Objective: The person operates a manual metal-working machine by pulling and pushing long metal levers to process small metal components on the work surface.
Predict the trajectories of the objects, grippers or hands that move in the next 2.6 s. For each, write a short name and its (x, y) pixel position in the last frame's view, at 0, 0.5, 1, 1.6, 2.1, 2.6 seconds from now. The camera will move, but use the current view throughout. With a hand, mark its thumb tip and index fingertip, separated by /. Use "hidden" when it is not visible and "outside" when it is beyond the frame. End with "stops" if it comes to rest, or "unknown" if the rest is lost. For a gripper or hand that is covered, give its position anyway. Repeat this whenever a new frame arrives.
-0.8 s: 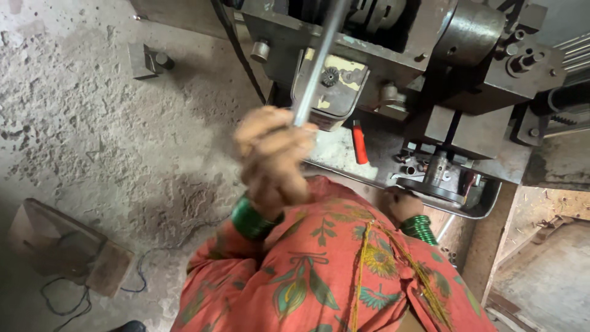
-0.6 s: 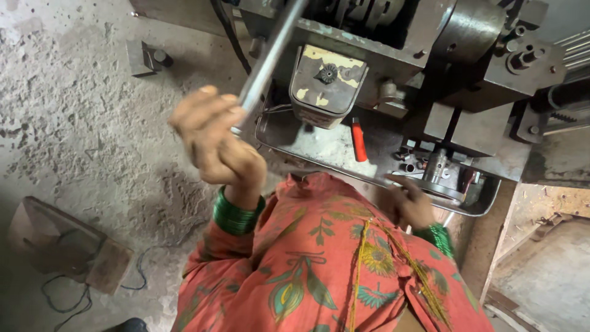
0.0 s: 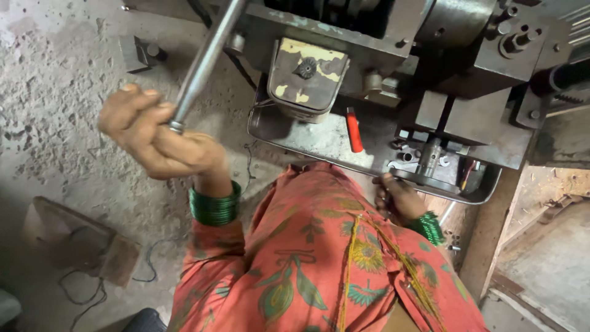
long steel lever: (206, 60) (153, 30) (162, 27) (174, 39) (305, 69) (251, 71)
metal handwheel with crank handle: (426, 183) (418, 183) (419, 185) (411, 179) (414, 171) (419, 176)
left hand: (155, 119)/(165, 109) (83, 91)/(87, 72) (92, 84)/(97, 72) (101, 98)/(118, 84) (317, 163)/(330, 165) (226, 155)/(234, 145)
right hand: (389, 177)/(378, 185) (466, 178)/(424, 200) (408, 163)/(386, 176) (454, 178)/(422, 194) (427, 185)/(440, 179) (379, 170)/(378, 167)

